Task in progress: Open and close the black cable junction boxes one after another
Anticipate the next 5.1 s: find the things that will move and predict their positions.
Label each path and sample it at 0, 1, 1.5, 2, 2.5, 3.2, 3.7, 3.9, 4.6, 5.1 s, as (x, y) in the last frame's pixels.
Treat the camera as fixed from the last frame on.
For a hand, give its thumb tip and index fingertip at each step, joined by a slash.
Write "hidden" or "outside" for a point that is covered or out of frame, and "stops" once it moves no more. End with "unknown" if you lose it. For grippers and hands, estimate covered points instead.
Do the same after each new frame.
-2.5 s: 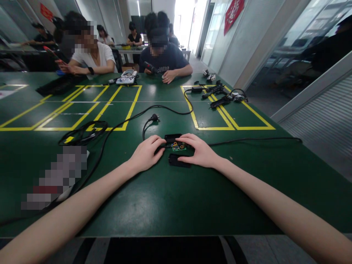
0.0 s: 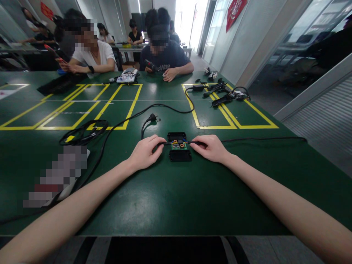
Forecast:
green circuit board with black power cable: (178, 145) (178, 151) (179, 153) (177, 147) stops
black junction box base: (180, 156) (180, 156) (179, 155) (177, 149) (177, 149) (177, 149) (178, 150) stops
left hand: (162, 145)/(166, 144) (164, 152)/(166, 153) (166, 155)/(167, 154) (164, 148)/(168, 146) (165, 148)/(169, 145) (165, 148)/(169, 146) (169, 155)/(172, 143) (168, 155)/(172, 146) stops
right hand: (189, 145)/(191, 148) (189, 149)/(193, 152) (190, 150)/(198, 154) (188, 146)/(186, 145) (189, 145)/(184, 145) (188, 147)/(183, 145) (187, 143)/(181, 142) (187, 143)/(182, 143) (186, 145)/(182, 135) (186, 144)/(183, 136)

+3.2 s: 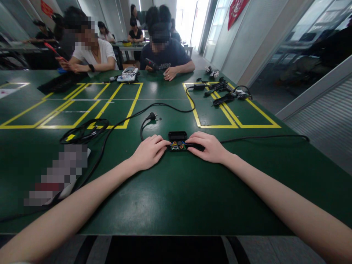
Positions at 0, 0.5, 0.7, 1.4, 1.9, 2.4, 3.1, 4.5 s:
black junction box lid: (178, 136) (178, 138) (178, 139) (179, 138) (179, 138) (179, 138) (179, 140) (179, 147)
left hand: (166, 148)/(170, 145) (169, 154)/(172, 143) stops
right hand: (189, 146)/(184, 144) (188, 142)/(181, 141) (188, 142)/(183, 142) (187, 144)/(183, 134) (187, 143)/(184, 135) (187, 143)/(184, 135) (188, 138)/(185, 136) (187, 146)/(186, 145)

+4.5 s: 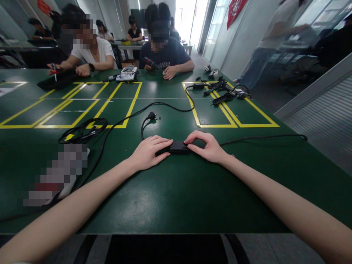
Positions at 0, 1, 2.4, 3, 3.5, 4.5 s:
black junction box base: (179, 152) (178, 152) (175, 155) (171, 154) (170, 153) (174, 154)
black junction box lid: (179, 146) (178, 148) (175, 150) (171, 150) (170, 149) (174, 149)
left hand: (169, 153)/(175, 143) (172, 154)/(172, 145) (175, 157)/(172, 149) (175, 158)/(172, 147) (175, 157)/(170, 146) (173, 155)/(171, 147)
right hand: (187, 145)/(185, 145) (182, 154)/(179, 146) (180, 157)/(173, 148) (183, 154)/(170, 152) (180, 154)/(172, 148) (179, 158)/(168, 149)

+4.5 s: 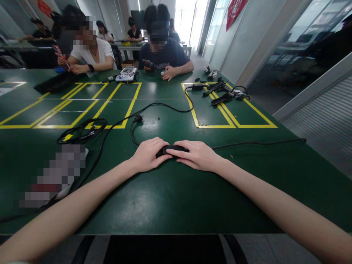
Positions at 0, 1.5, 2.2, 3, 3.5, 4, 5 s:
green circuit board with black power cable: hidden hidden hidden (244, 123) (250, 118) (244, 122) (178, 151)
black junction box base: (173, 154) (248, 122) (244, 123) (241, 124) (241, 122) (234, 123) (176, 167)
black junction box lid: (173, 150) (248, 118) (244, 119) (251, 119) (256, 120) (230, 127) (171, 143)
left hand: (172, 156)/(169, 148) (169, 155)/(173, 155) (169, 156)/(172, 155) (169, 155)/(173, 155) (170, 156)/(172, 157) (170, 156)/(171, 157) (174, 164)/(169, 143)
right hand: (177, 159)/(167, 150) (246, 121)/(247, 116) (238, 125)/(243, 117) (260, 119)/(255, 117) (244, 121)/(253, 110) (237, 123)/(239, 120) (178, 155)/(174, 148)

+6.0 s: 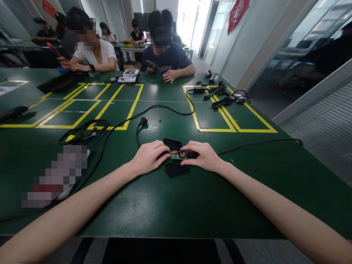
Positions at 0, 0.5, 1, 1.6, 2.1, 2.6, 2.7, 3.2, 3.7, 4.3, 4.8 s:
green circuit board with black power cable: (178, 155) (177, 155) (174, 151) (174, 150) (173, 150) (174, 148) (174, 147) (175, 159) (175, 154) stops
black junction box base: (178, 170) (178, 170) (177, 163) (176, 161) (175, 161) (176, 161) (176, 161) (176, 161) (175, 157) stops
left hand: (170, 154)/(169, 152) (169, 154)/(168, 153) (167, 151)/(166, 151) (167, 151)/(168, 151) (166, 151)/(166, 150) (166, 148)/(166, 148) (165, 147)/(166, 147) (162, 157)/(165, 158) (162, 154)/(164, 156) (164, 152)/(166, 153) (164, 153)/(164, 156)
right hand: (180, 165)/(180, 153) (179, 162)/(180, 154) (181, 156)/(176, 143) (178, 156)/(179, 146) (179, 159)/(182, 147) (190, 149)/(193, 151) (190, 148)/(193, 150) (192, 157)/(195, 158) (190, 153)/(193, 155) (186, 158)/(185, 153) (187, 155)/(184, 153)

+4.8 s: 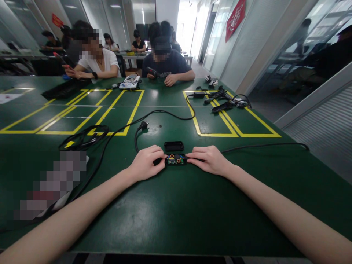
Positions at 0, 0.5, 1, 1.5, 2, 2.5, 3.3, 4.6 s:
black junction box lid: (174, 146) (174, 146) (174, 148) (175, 149) (175, 149) (175, 149) (177, 151) (177, 158)
left hand: (164, 159)/(164, 163) (162, 158)/(167, 155) (170, 166)/(168, 153) (170, 166)/(168, 153) (170, 166)/(168, 153) (170, 166)/(168, 153) (169, 166)/(168, 154) (171, 165)/(169, 157)
right hand: (187, 161)/(184, 159) (187, 159)/(184, 158) (185, 156)/(177, 153) (185, 156)/(178, 152) (187, 154)/(179, 152) (187, 155)/(179, 151) (186, 153)/(181, 147) (184, 167)/(178, 159)

